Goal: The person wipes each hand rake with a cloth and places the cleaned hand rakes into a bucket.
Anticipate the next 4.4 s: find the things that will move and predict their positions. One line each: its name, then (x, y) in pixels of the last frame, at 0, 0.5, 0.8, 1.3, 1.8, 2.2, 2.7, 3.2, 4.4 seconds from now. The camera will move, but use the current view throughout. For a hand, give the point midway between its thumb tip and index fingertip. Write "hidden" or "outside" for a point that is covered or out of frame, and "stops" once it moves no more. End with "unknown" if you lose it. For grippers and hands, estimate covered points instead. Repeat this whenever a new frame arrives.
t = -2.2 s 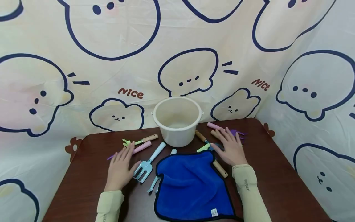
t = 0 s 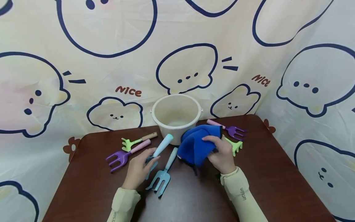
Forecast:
blue cloth with black trim: (197, 144) (181, 160) (180, 164) (179, 163) (179, 161) (180, 160) (181, 158) hidden (185, 158)
light blue hand rake: (155, 155) (169, 160) (180, 155) (182, 153) (185, 150) (189, 147) (173, 157) (173, 162) (170, 158)
left hand: (155, 155) (167, 160) (167, 163) (168, 161) (170, 162) (169, 160) (171, 160) (171, 161) (169, 157)
right hand: (201, 142) (177, 150) (175, 154) (175, 152) (178, 149) (181, 146) (182, 144) unknown

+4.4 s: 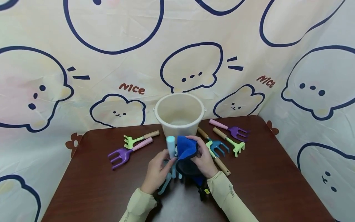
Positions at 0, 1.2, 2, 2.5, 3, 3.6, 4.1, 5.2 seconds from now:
blue cloth with black trim: (188, 157) (181, 162) (183, 163) (183, 161) (184, 161) (192, 154) (188, 158) (193, 157)
light blue hand rake: (172, 157) (166, 162) (164, 162) (165, 160) (161, 156) (159, 146) (168, 160) (171, 156)
left hand: (171, 156) (163, 159) (151, 157) (152, 159) (145, 159) (140, 153) (161, 163) (156, 163)
right hand: (182, 145) (179, 161) (180, 159) (180, 156) (179, 156) (188, 143) (178, 155) (185, 148)

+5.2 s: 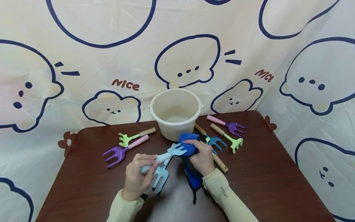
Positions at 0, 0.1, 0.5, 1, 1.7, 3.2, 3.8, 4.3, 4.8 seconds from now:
blue cloth with black trim: (190, 155) (189, 155) (188, 155) (191, 157) (187, 169) (190, 167) (191, 163) stops
light blue hand rake: (167, 155) (167, 156) (166, 153) (158, 145) (174, 164) (161, 159) (150, 160) (147, 151) (148, 139)
left hand: (151, 163) (152, 163) (149, 163) (134, 156) (153, 161) (140, 146) (127, 141) (120, 139) (121, 134)
right hand: (181, 146) (182, 145) (181, 144) (187, 138) (175, 157) (178, 162) (183, 158) (186, 153) (184, 154)

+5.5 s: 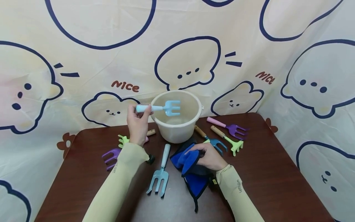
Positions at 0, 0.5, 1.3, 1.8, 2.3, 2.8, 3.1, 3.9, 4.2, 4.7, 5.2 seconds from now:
blue cloth with black trim: (191, 166) (191, 166) (190, 167) (190, 167) (191, 167) (191, 167) (191, 167) (191, 167) (195, 162) (190, 161) (186, 171)
light blue hand rake: (162, 109) (165, 112) (165, 118) (161, 118) stops
light blue hand rake: (163, 168) (163, 168) (163, 168) (163, 168) (163, 168) (163, 168) (163, 168) (154, 166) (153, 159) (155, 153) (172, 157)
left hand: (143, 105) (156, 106) (155, 105) (154, 102) (152, 106) (149, 135) (156, 155) (144, 165) (144, 164) (149, 164) (168, 165)
right hand: (183, 157) (182, 157) (182, 158) (182, 158) (183, 158) (183, 158) (183, 158) (183, 154) (192, 138) (188, 138) (176, 150)

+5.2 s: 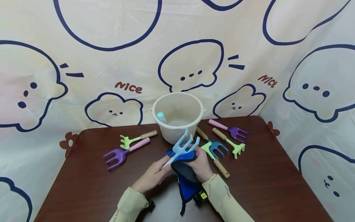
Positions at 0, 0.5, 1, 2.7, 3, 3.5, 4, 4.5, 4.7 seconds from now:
blue cloth with black trim: (187, 173) (188, 172) (189, 170) (202, 156) (188, 167) (193, 165) stops
light blue hand rake: (175, 157) (176, 156) (176, 156) (166, 149) (180, 157) (181, 159) (183, 159) (181, 161) (180, 161)
left hand: (169, 166) (171, 166) (170, 167) (163, 162) (177, 166) (178, 167) (176, 167) (172, 172) (169, 172)
right hand: (178, 151) (180, 150) (184, 146) (204, 133) (180, 149) (187, 144) (191, 139) stops

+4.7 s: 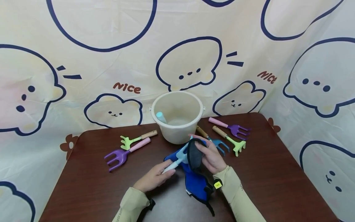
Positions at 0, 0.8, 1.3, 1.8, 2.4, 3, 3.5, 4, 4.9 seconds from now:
blue cloth with black trim: (195, 164) (199, 159) (196, 165) (194, 167) (196, 167) (199, 163) (200, 161) (205, 156) (192, 164)
light blue hand rake: (180, 161) (168, 154) (178, 154) (180, 156) (180, 155) (175, 153) (174, 151) (174, 148) (184, 166)
left hand: (170, 172) (161, 160) (170, 160) (172, 161) (172, 160) (168, 160) (166, 158) (167, 155) (180, 163)
right hand: (190, 138) (199, 132) (186, 142) (183, 147) (188, 147) (195, 140) (197, 138) (209, 129) (184, 145)

